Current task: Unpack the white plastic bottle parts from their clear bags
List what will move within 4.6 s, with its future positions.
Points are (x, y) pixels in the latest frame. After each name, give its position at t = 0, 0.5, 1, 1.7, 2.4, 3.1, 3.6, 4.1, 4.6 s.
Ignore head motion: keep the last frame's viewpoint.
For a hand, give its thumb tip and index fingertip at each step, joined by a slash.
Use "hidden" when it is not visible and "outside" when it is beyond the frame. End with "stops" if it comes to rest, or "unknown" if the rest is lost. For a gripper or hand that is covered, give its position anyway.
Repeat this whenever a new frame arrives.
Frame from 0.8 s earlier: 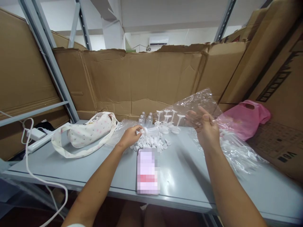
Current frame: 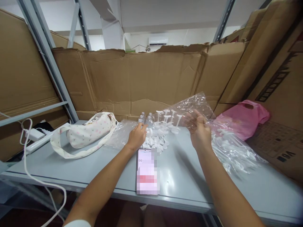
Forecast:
clear plastic bag: (190, 111) (185, 114) (182, 117) (180, 118) (205, 109) (151, 123) (147, 126) (151, 120) (163, 132)
left hand: (146, 133)/(149, 127) (156, 138)/(155, 129) (156, 137)/(156, 130) (155, 135)/(155, 130) (143, 136)/(148, 135) (145, 128)/(144, 125) (139, 123)/(140, 117) (151, 136)/(149, 120) (152, 144)/(152, 123)
right hand: (200, 116)/(195, 111) (193, 117)/(188, 115) (194, 119)/(188, 115) (163, 130)/(164, 126) (184, 121)/(181, 119) (165, 135)/(160, 128) (160, 140)/(156, 126) (161, 135)/(165, 118) (173, 125)/(170, 117)

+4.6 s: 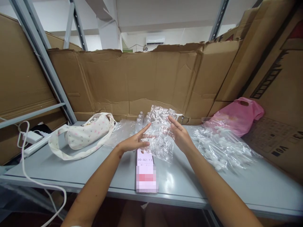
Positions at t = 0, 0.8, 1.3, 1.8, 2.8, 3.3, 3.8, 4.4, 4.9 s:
clear plastic bag: (160, 131) (155, 144) (138, 118) (123, 135) (119, 134) stops
clear syringe barrel: hidden hidden hidden hidden (152, 132) (153, 132) (173, 126) (184, 118) (185, 118)
white plastic plunger: hidden hidden hidden hidden hidden (145, 132) (142, 119) (168, 121) (171, 119)
left hand: (150, 143)/(150, 123) (144, 130)/(137, 114) (131, 124)/(131, 116) (114, 134)/(119, 128) (147, 135)/(149, 131) (145, 134)/(146, 130) (132, 121)/(130, 115) (167, 124)/(171, 120) (170, 122)/(174, 118)
right hand: (170, 124)/(168, 116) (164, 128)/(159, 120) (168, 127)/(169, 114) (161, 135)/(156, 129) (158, 135)/(155, 128) (157, 137)/(152, 128) (170, 129)/(169, 121) (183, 120)/(186, 114) (183, 120)/(189, 113)

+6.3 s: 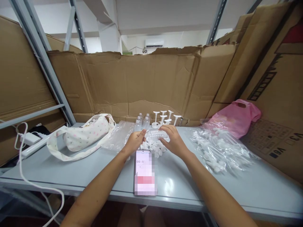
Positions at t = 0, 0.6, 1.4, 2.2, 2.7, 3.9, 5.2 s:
clear syringe barrel: (155, 134) (155, 134) (152, 132) (159, 126) (151, 122) stops
left hand: (146, 131)/(145, 140) (146, 135)/(146, 133) (142, 129)/(142, 136) (132, 154)/(130, 153) (134, 155)/(133, 156) (141, 149)/(140, 154) (143, 142)/(143, 143)
right hand: (161, 137)/(158, 130) (160, 138)/(158, 131) (160, 137)/(156, 128) (157, 131)/(161, 123) (152, 126)/(152, 120) (151, 127)/(153, 120) unknown

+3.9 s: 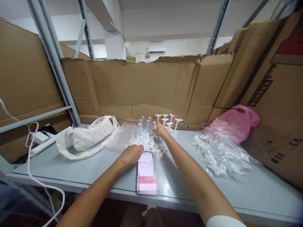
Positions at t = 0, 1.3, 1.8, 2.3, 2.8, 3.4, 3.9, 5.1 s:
clear plastic bag: hidden hidden (181, 132) (161, 139) (163, 125) (165, 127) (182, 120) (196, 116)
clear syringe barrel: hidden hidden (191, 138) (165, 141) (161, 123) (156, 131) (149, 133) (153, 138)
white plastic plunger: hidden hidden hidden hidden (174, 124) (168, 130) (164, 135) (165, 138)
left hand: (143, 150)/(143, 155) (145, 143)/(146, 144) (157, 133)/(161, 129) (150, 137)/(154, 138) (139, 124)/(146, 122) (148, 136)/(147, 131) (138, 130)/(138, 127) (145, 135)/(143, 134)

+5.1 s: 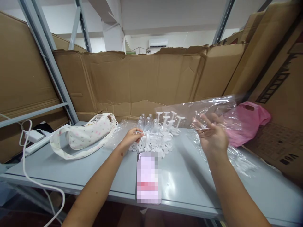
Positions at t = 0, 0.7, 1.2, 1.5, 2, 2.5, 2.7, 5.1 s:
clear plastic bag: (201, 113) (169, 129) (164, 151) (149, 173) (156, 155) (155, 127) (161, 125) (122, 134)
left hand: (145, 134)/(143, 133) (146, 129)/(150, 126) (150, 133)/(152, 130) (148, 129)/(152, 131) (143, 124)/(146, 126) (148, 131)/(148, 132) (147, 133)/(147, 126) (121, 134)/(124, 131)
right hand: (209, 125)/(213, 116) (180, 128)/(182, 125) (170, 135)/(166, 129) (160, 139)/(155, 141) (160, 143)/(159, 144) (165, 138)/(165, 137) (170, 133)/(171, 134) unknown

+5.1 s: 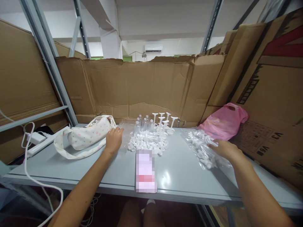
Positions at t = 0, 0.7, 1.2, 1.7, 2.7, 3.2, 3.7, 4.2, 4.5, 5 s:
clear syringe barrel: (151, 137) (151, 136) (152, 133) (176, 121) (198, 119) (186, 120) (159, 136) stops
white plastic plunger: hidden (145, 135) (143, 130) (142, 126) (175, 120) stops
left hand: (121, 134)/(124, 131) (145, 140)/(148, 133) (143, 130)/(146, 127) (143, 125)/(138, 124) (177, 126)/(180, 123) (175, 130)/(175, 125) (154, 138)/(150, 140) (149, 127)/(146, 140) (151, 132)/(150, 127) (150, 131)/(148, 131)

